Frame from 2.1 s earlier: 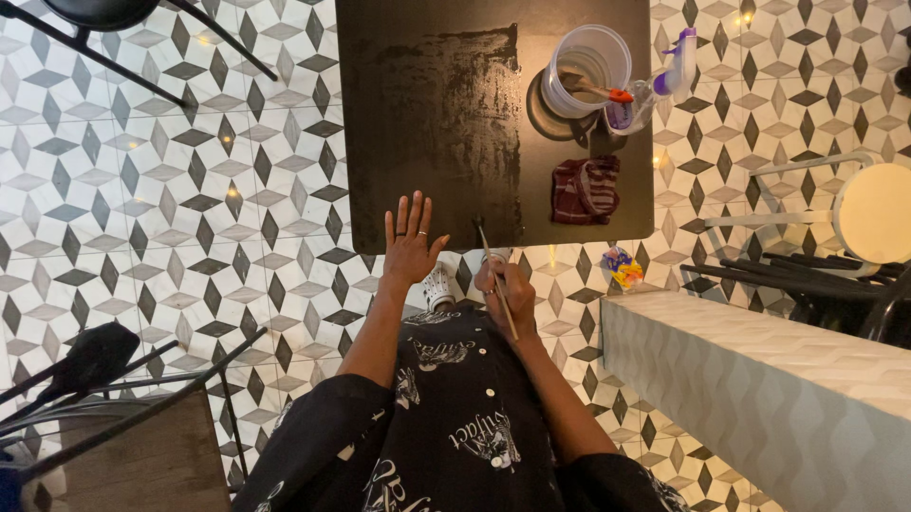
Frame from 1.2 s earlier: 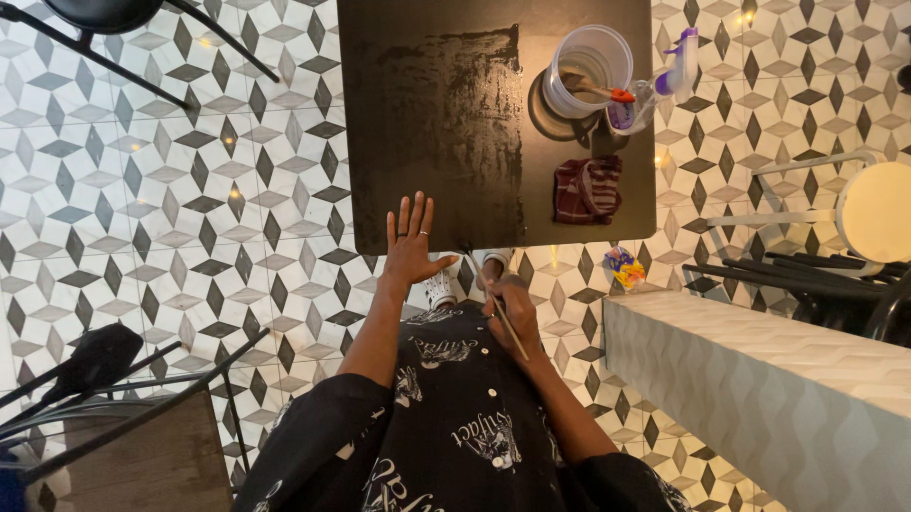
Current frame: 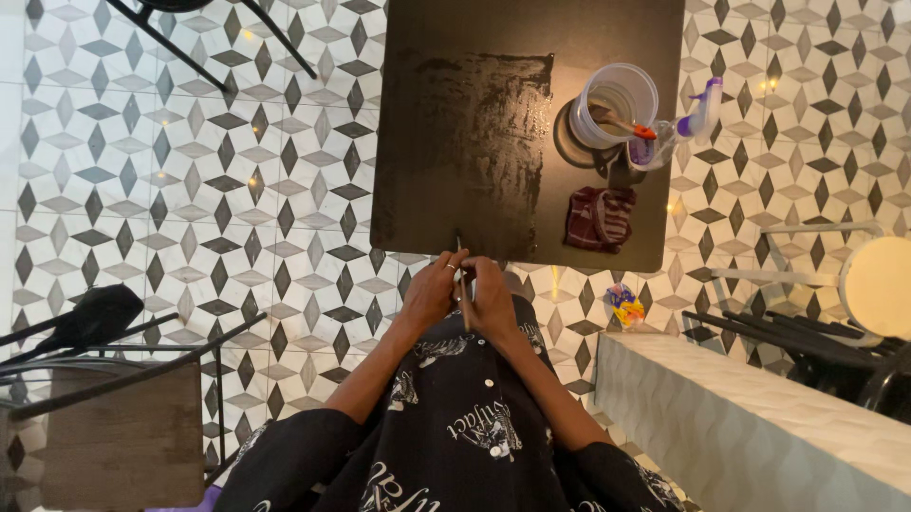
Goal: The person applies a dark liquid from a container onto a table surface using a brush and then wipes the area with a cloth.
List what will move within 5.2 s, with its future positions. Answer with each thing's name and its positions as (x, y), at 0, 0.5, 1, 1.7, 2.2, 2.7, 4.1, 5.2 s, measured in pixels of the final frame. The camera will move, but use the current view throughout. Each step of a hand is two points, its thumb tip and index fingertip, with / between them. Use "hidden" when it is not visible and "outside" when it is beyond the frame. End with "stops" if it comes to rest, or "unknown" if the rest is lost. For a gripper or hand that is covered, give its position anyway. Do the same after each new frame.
long wooden brush with black bristles: (463, 284) (441, 288) (451, 284) (404, 280) (440, 281) (423, 281) (565, 160) (586, 116)
left hand: (454, 290)/(463, 251) (456, 269)/(453, 254) (464, 265)/(463, 249) (407, 258)/(397, 242) (452, 265)/(450, 252) (434, 261)/(429, 246) (579, 173)/(571, 189) (610, 138)/(608, 123)
right hand: (457, 285)/(467, 264) (513, 252)/(529, 229) (512, 221)/(561, 188) (509, 227)/(556, 188) (509, 228)/(554, 189) (509, 231)/(554, 192) (560, 195)/(585, 169) (566, 190)/(592, 169)

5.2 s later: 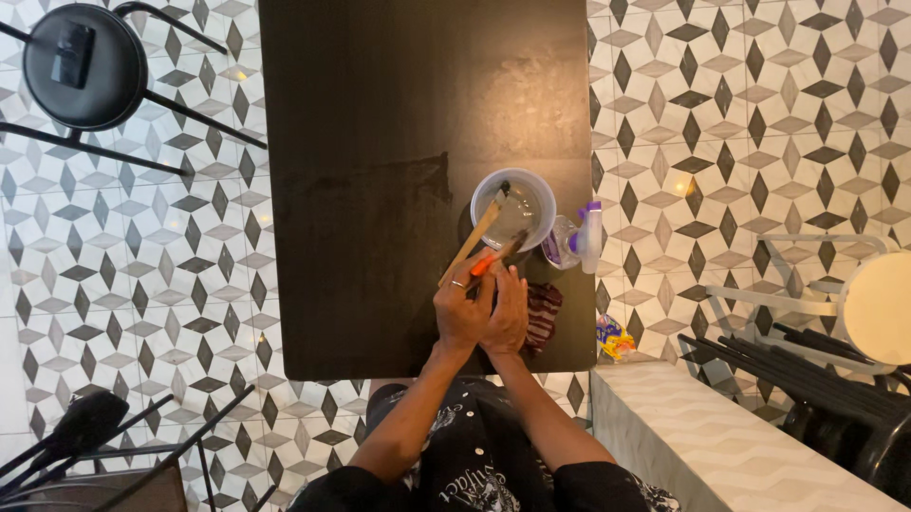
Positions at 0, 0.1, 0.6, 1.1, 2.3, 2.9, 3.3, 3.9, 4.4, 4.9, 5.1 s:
wide paintbrush with orange-tipped handle: (498, 253) (491, 256) (414, 271) (315, 345) (259, 378) (282, 355) (268, 371) (286, 349) (296, 325) (316, 370) (315, 351)
left hand: (490, 268)/(485, 251) (484, 267)/(474, 258) (377, 293)/(386, 291) (287, 368)/(297, 360) (253, 391)/(252, 380) (267, 367)/(269, 358) (273, 389)/(260, 374) (301, 375)/(290, 359) (307, 353)/(302, 334) (320, 409)/(320, 385) (317, 392)/(318, 363)
right hand: (475, 293)/(500, 268) (475, 293)/(499, 267) (474, 287)/(488, 262) (471, 286)/(476, 264) (447, 314)/(443, 292) (449, 318)/(443, 294) (449, 315)/(445, 292) (447, 320)/(441, 292) stops

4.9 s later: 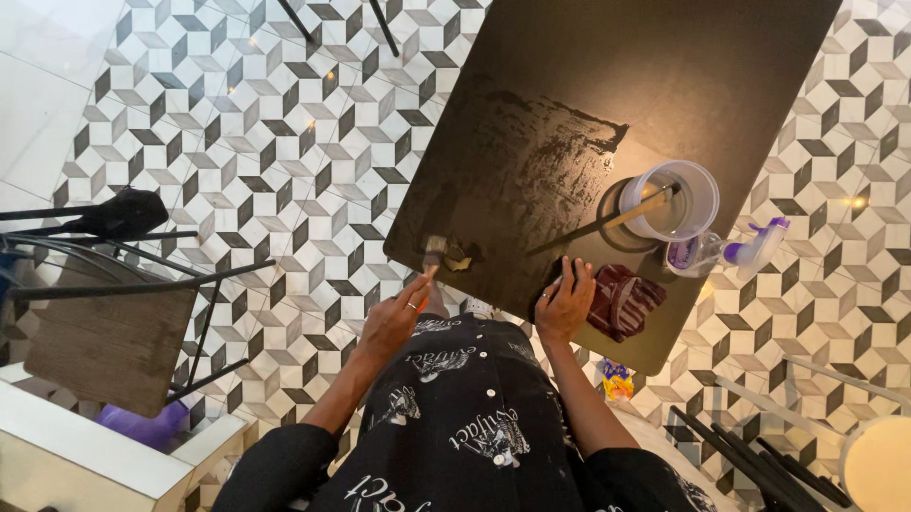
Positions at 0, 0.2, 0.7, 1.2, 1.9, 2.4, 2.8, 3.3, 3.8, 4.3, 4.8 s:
wide paintbrush with orange-tipped handle: (430, 270) (441, 252) (463, 227) (442, 277) (472, 238) (473, 257) (473, 296) (427, 285) (371, 257) (403, 248) (432, 165)
left hand: (413, 307)/(425, 285) (421, 290)/(437, 264) (456, 258)/(463, 241) (431, 312)/(437, 293) (459, 272)/(472, 251) (453, 297)/(467, 274) (466, 331)/(471, 313) (406, 286)/(411, 283) (365, 278)/(361, 260) (394, 284)/(399, 263) (423, 199)/(432, 178)

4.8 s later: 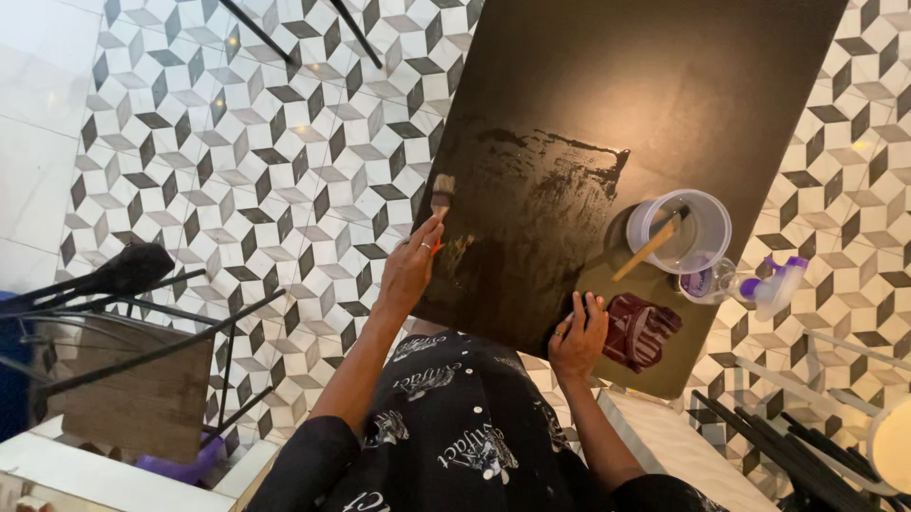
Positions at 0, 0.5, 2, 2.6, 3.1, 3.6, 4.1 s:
wide paintbrush with orange-tipped handle: (438, 212) (456, 169) (462, 191) (490, 205) (453, 204) (505, 234) (425, 227)
left hand: (432, 247)/(440, 226) (450, 201)/(458, 180) (471, 202)/(464, 185) (473, 199)/(473, 203) (462, 216)/(456, 199) (497, 229)/(495, 227) (422, 236)/(419, 226)

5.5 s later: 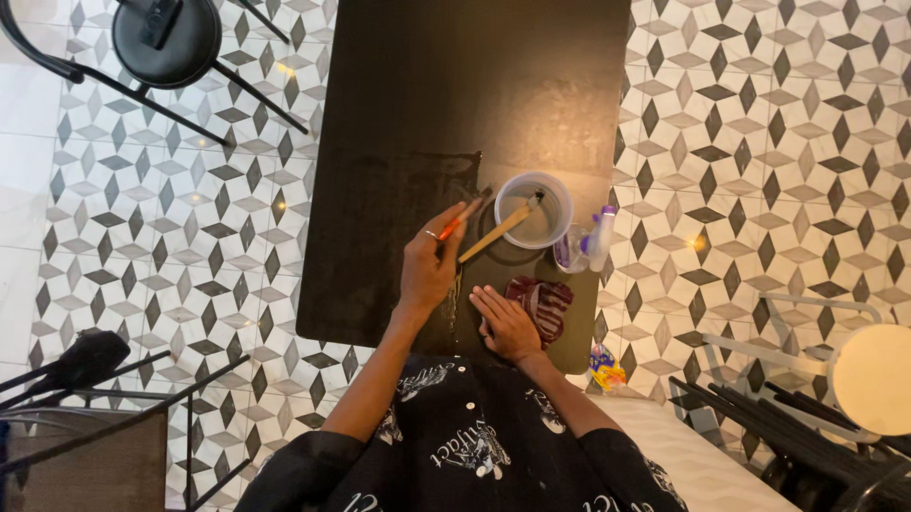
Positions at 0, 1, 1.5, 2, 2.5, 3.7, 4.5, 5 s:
wide paintbrush with orange-tipped handle: (465, 213) (531, 228) stops
maroon striped cloth: (542, 309) (542, 309) (546, 295) (530, 301) (496, 315) (387, 269) (380, 139) (376, 148)
left hand: (459, 228)/(457, 208) (508, 295)/(517, 279) (467, 312)/(469, 300) (459, 308)/(459, 295) (444, 295)/(445, 283) (370, 263)/(370, 254) (349, 138)/(365, 117) (353, 154)/(364, 141)
right hand: (486, 325)/(473, 294) (482, 323)/(482, 300) (515, 296)/(520, 268) (531, 294)/(589, 272) (497, 307)/(509, 288) (403, 269)/(399, 247) (388, 142)/(383, 120) (389, 164)/(380, 148)

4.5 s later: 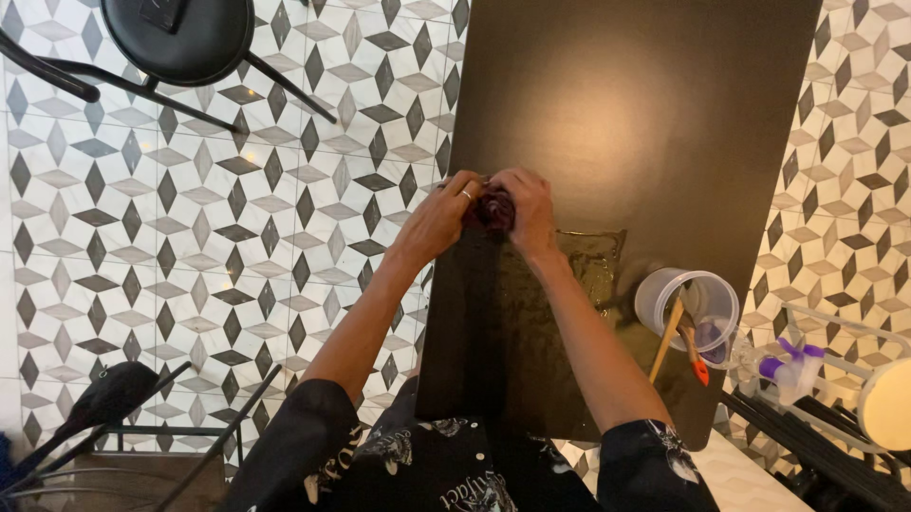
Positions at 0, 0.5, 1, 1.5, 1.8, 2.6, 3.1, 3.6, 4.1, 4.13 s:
maroon striped cloth: (491, 210) (477, 212) (475, 221) (469, 242) (466, 266) (462, 355) (462, 389) (455, 407) (455, 433) (453, 430)
left hand: (455, 210)/(480, 189) (452, 222)/(467, 208) (454, 220)/(468, 207) (453, 241)/(460, 229) (453, 261)/(460, 250) (451, 342)/(460, 327) (449, 373)/(457, 353) (444, 392)/(449, 373) (440, 425)/(453, 397) (439, 418)/(452, 392)
right hand: (494, 209)/(494, 186) (488, 228)/(479, 210) (490, 207)/(484, 206) (485, 223)/(478, 219) (483, 246)/(475, 241) (481, 333)/(470, 323) (479, 365)/(468, 352) (467, 383)/(461, 372) (464, 405)/(456, 383) (464, 402)/(456, 380)

